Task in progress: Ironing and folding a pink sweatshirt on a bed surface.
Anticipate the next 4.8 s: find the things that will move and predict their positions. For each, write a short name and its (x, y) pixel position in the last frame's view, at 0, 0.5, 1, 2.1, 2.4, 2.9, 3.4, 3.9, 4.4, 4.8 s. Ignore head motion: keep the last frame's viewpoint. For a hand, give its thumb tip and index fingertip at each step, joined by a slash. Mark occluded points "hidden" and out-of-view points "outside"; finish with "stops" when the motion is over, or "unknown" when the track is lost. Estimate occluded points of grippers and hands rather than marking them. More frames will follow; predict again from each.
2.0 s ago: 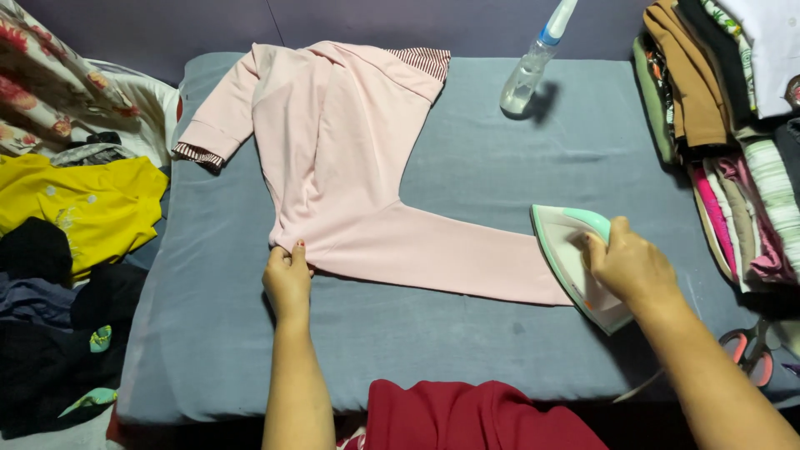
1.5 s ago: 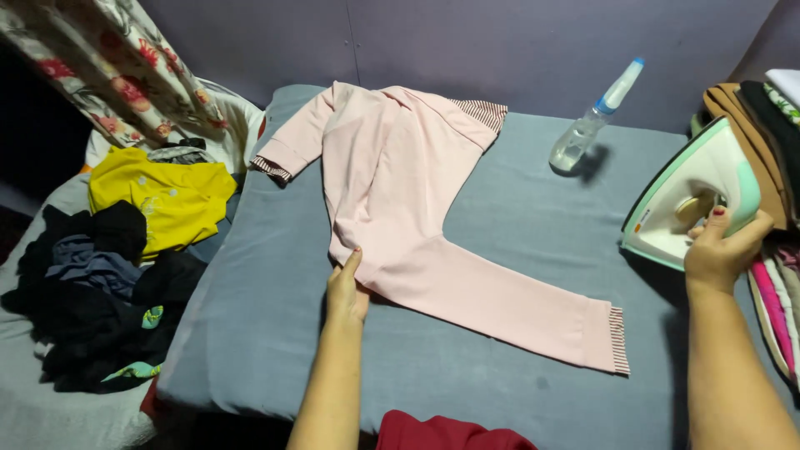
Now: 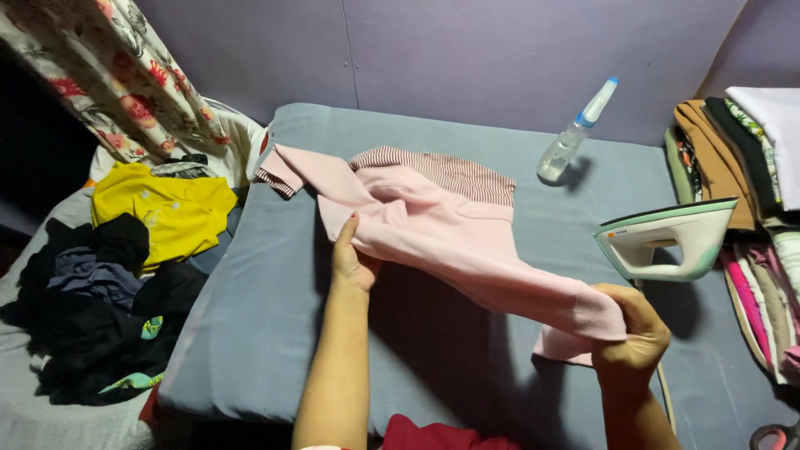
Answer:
pink sweatshirt with striped hem: (444, 238) (552, 186) (552, 171) (474, 292) (464, 279) (478, 262) (486, 253) (477, 255) (458, 256) (458, 256)
white and mint green iron: (665, 238) (665, 238) (665, 238) (665, 238) (689, 223) (679, 166) (664, 168) stops
left hand: (353, 216)/(365, 209) (378, 0)/(390, 5) outside (524, 180)/(508, 172) (539, 190)/(531, 186) (552, 180)/(541, 175) (537, 171)/(541, 163) (543, 193)/(539, 172) (515, 217)/(503, 186) (526, 224)/(505, 186)
right hand: (598, 307)/(598, 293) (730, 284)/(717, 247) (672, 385)/(632, 321) (636, 309)/(667, 302) (667, 261)/(671, 261) (661, 196)/(671, 195) (583, 291)/(599, 288) (616, 299)/(626, 290) (526, 210)/(540, 189) (527, 221)/(529, 198)

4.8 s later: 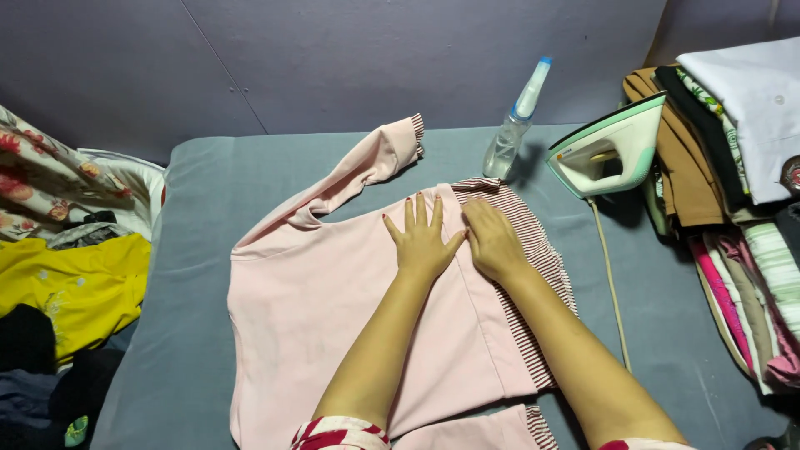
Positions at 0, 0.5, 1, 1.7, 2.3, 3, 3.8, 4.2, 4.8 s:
pink sweatshirt with striped hem: (381, 312) (381, 312) (381, 312) (381, 312) (373, 316) (374, 311) (361, 329) stops
clear spray bottle with blue nozzle: (515, 125) (515, 125) (515, 125) (515, 125) (515, 125) (515, 125) (515, 125) (519, 120) (462, 436)
left hand: (467, 235)/(436, 195) (452, 233)/(434, 197) (371, 287)/(347, 253) (252, 246)/(233, 238) (263, 391)/(236, 396) (251, 330)/(247, 335) (314, 411)/(300, 390) (198, 427)/(197, 430) (231, 283)/(202, 279)
right hand: (468, 231)/(465, 204) (461, 218)/(470, 194) (490, 263)/(506, 231) (462, 333)/(470, 290) (479, 345)/(494, 300) (315, 385)/(319, 381) (548, 198)/(571, 180) (521, 100)/(545, 72) (472, 387)/(464, 350)

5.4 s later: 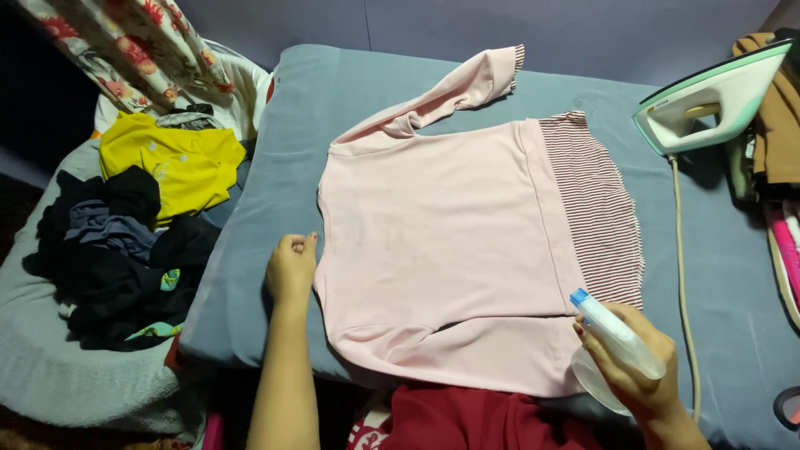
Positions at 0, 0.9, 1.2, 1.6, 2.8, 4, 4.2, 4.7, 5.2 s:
white and mint green iron: (706, 104) (706, 104) (706, 104) (706, 104) (716, 128) (573, 195) (561, 202) (546, 193) (465, 181)
clear spray bottle with blue nozzle: (610, 356) (663, 413) (664, 378) (679, 262) (627, 67) stops
left hand: (314, 236)/(303, 245) (328, 312)/(312, 310) (326, 312)/(315, 316) (324, 316)/(314, 318) (315, 235)/(292, 237) (322, 176)/(315, 186) stops
right hand: (579, 327)/(588, 306) (633, 383)/(639, 364) (634, 341)/(642, 327) (682, 244)/(708, 211) (694, 159)/(752, 152) (582, 167)/(604, 166) (566, 170)/(585, 168) (546, 161)/(567, 161) (466, 168)/(481, 155)

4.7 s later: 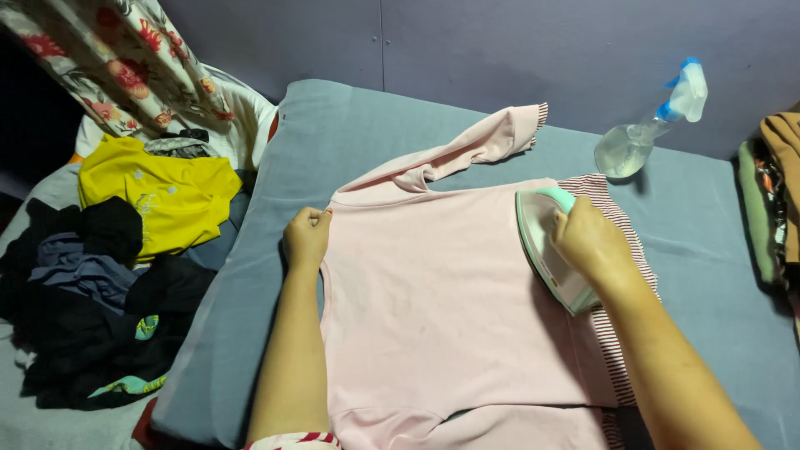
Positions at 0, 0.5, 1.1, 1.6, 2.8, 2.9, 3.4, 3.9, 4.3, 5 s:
white and mint green iron: (556, 245) (473, 231) (376, 224) (471, 271) (505, 269) (493, 305) (408, 309) (471, 359) (417, 373) (589, 271)
left hand: (329, 211)/(321, 220) (327, 211)/(321, 220) (327, 238)/(316, 236) (330, 237)/(312, 239) (344, 300)/(322, 304) (348, 329)/(322, 333) (327, 345)/(312, 345) (324, 370)/(302, 357) (315, 372)/(299, 361) (498, 277)/(465, 237)
right hand: (559, 214)/(579, 214) (477, 218)/(493, 205) (376, 208)/(387, 197) (472, 249)/(493, 240) (507, 235)/(529, 233) (494, 278)/(517, 270) (408, 283)/(417, 278) (481, 346)/(498, 329) (414, 352)/(423, 341) (589, 238)/(613, 239)

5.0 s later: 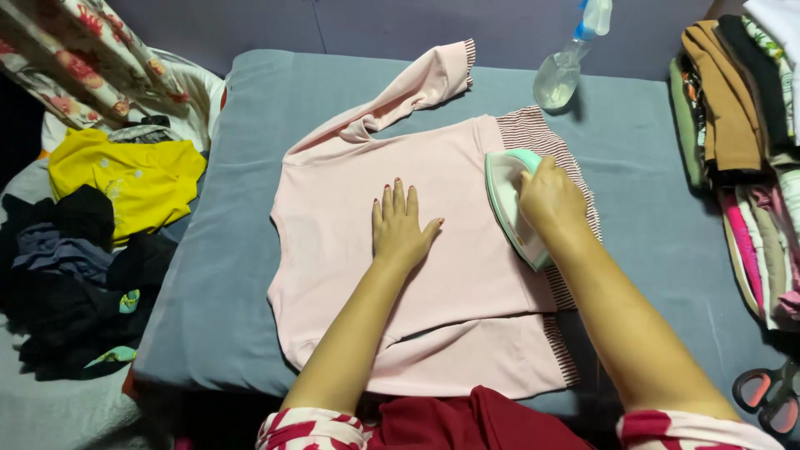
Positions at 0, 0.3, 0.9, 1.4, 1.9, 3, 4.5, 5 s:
white and mint green iron: (520, 202) (523, 162) (594, 179) (536, 162) (592, 208) (615, 223) (575, 215) (636, 247)
left hand: (441, 221)/(409, 186) (441, 226)/(411, 191) (442, 226)/(411, 192) (440, 226)/(411, 193) (440, 224)/(409, 192) (441, 222)/(410, 189) (526, 179)/(527, 154) (573, 218)/(567, 184)
right hand: (523, 173)/(547, 172) (524, 131)/(547, 129) (604, 152)/(636, 150) (540, 132)/(564, 131) (601, 182)/(630, 183) (630, 194)/(658, 198) (580, 191)/(612, 171) (649, 224)/(683, 210)

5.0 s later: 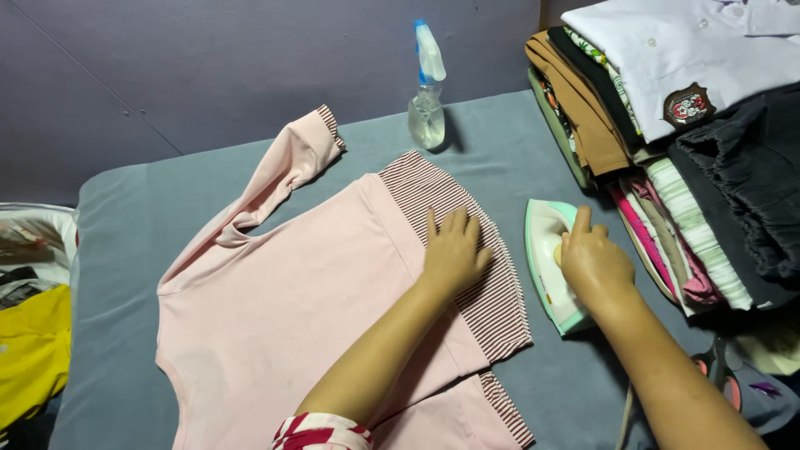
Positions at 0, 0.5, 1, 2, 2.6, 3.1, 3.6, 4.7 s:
white and mint green iron: (558, 262) (595, 307) (597, 313) (569, 261) (596, 326) (459, 244) (522, 86) (524, 135)
left hand: (490, 250)/(474, 218) (509, 265)/(495, 256) (451, 261)/(442, 248) (447, 288)/(437, 259) (495, 317)/(482, 275) (421, 285)/(397, 250) (426, 274)/(401, 240) outside
right hand: (562, 238)/(588, 214) (588, 280)/(615, 251) (578, 283)/(606, 255) (559, 224)/(579, 202) (582, 288)/(605, 251) (462, 211)/(477, 181) (556, 79)/(572, 63) (514, 344)/(501, 329)

